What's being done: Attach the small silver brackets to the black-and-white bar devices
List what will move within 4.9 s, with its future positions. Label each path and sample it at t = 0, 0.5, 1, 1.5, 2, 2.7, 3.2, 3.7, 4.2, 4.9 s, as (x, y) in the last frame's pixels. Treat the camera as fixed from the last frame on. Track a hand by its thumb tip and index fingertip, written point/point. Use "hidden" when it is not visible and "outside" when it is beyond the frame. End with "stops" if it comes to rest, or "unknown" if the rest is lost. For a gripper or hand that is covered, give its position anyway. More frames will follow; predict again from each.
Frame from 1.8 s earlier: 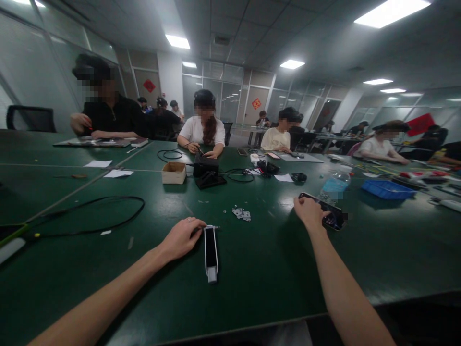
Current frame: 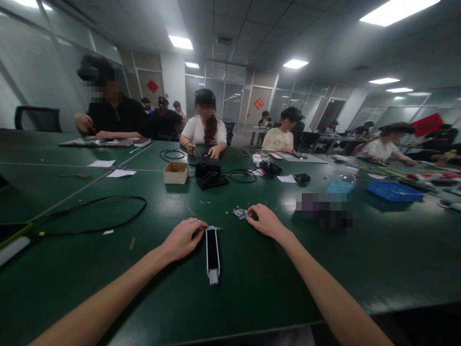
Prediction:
black-and-white bar device: (212, 254) (212, 254) (212, 254) (212, 254) (212, 254) (212, 254) (212, 255) (207, 258) (206, 257) (198, 260)
small silver bracket: (247, 214) (247, 213) (256, 210) hidden hidden (256, 211) stops
left hand: (202, 232)/(209, 230) (203, 233)/(209, 231) (202, 233)/(209, 231) (202, 233)/(209, 231) (202, 234)/(209, 231) (202, 233)/(209, 231) (202, 234)/(208, 233) (203, 231)/(210, 230) (205, 233)/(216, 229) (205, 234)/(214, 239)
right hand: (247, 218)/(249, 214) (247, 219)/(246, 214) (259, 214)/(258, 212) (251, 217)/(250, 218) (238, 220)/(235, 220) (224, 231)/(220, 230) (222, 231)/(219, 232) (221, 229)/(221, 233) (219, 230)/(218, 233) (219, 238)/(216, 241)

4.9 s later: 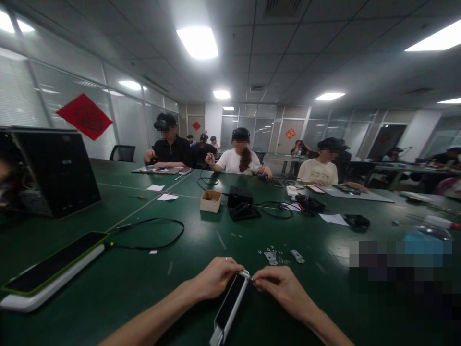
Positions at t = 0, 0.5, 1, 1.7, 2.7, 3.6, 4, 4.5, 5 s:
black-and-white bar device: (231, 305) (235, 300) (239, 301) (249, 305) (246, 307) (250, 308) stops
left hand: (238, 273)/(247, 281) (238, 269)/(246, 279) (239, 271)/(248, 281) (238, 270)/(250, 274) (238, 273)/(244, 274) (238, 273)/(240, 275) (237, 271)/(238, 274) (243, 273)/(242, 276) (250, 276)/(250, 277)
right hand: (254, 283)/(250, 285) (252, 273)/(252, 276) (255, 273)/(255, 275) (254, 270)/(250, 272) (257, 281)/(254, 279) (285, 264)/(282, 264) (293, 270)/(289, 273) (259, 270)/(253, 271) (255, 275)/(251, 276)

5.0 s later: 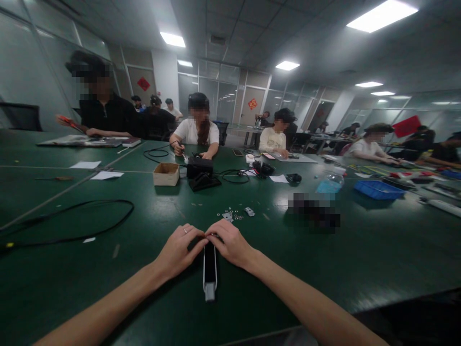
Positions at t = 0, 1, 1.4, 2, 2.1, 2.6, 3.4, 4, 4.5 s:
right hand: (208, 237)/(205, 239) (222, 240)/(220, 237) (218, 241)/(218, 239) (223, 231)/(224, 228) (235, 219)/(234, 217) (242, 219)/(239, 219) (225, 230)/(224, 230) (207, 238)/(205, 240) (214, 237)/(211, 232)

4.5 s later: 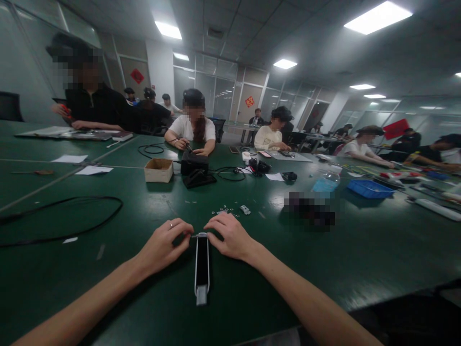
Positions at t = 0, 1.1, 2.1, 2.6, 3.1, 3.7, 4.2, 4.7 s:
right hand: (208, 235)/(205, 231) (212, 238)/(214, 238) (212, 237)/(213, 237) (216, 231)/(217, 230) (236, 216)/(233, 214) (236, 217)/(238, 219) (237, 219)/(240, 221) (238, 218)/(241, 221)

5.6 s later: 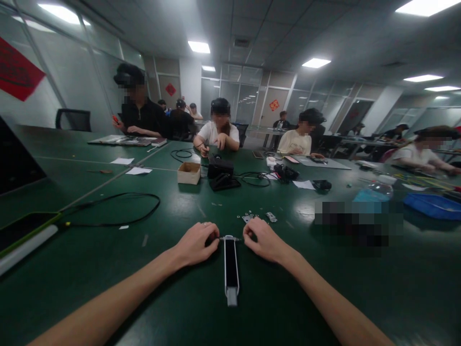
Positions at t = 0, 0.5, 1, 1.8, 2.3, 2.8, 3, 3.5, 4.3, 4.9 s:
right hand: (246, 236)/(246, 238) (243, 241)/(243, 242) (242, 243)/(240, 241) (239, 244)/(236, 239) (239, 244)/(237, 239) (264, 219)/(261, 218) (259, 220)/(258, 220) (273, 211)/(275, 214) (229, 239)/(228, 241) (244, 234)/(242, 232)

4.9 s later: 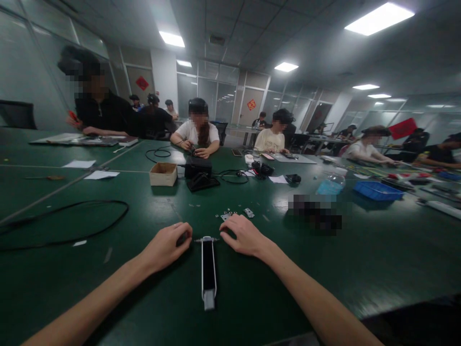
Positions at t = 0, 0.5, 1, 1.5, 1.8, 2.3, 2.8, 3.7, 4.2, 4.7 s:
left hand: (190, 239)/(191, 240) (194, 244)/(197, 242) (196, 243)/(200, 242) (197, 242)/(198, 244) (200, 243)/(200, 244) (201, 244)/(200, 241) (199, 243)/(200, 241) (200, 243)/(205, 242) stops
right hand: (221, 235)/(220, 232) (219, 243)/(217, 242) (219, 243)/(217, 243) (218, 242)/(215, 242) (216, 243)/(215, 241) (238, 219)/(236, 219) (236, 221)/(235, 222) (208, 244)/(209, 244) (205, 248)/(206, 244) (206, 249)/(205, 249)

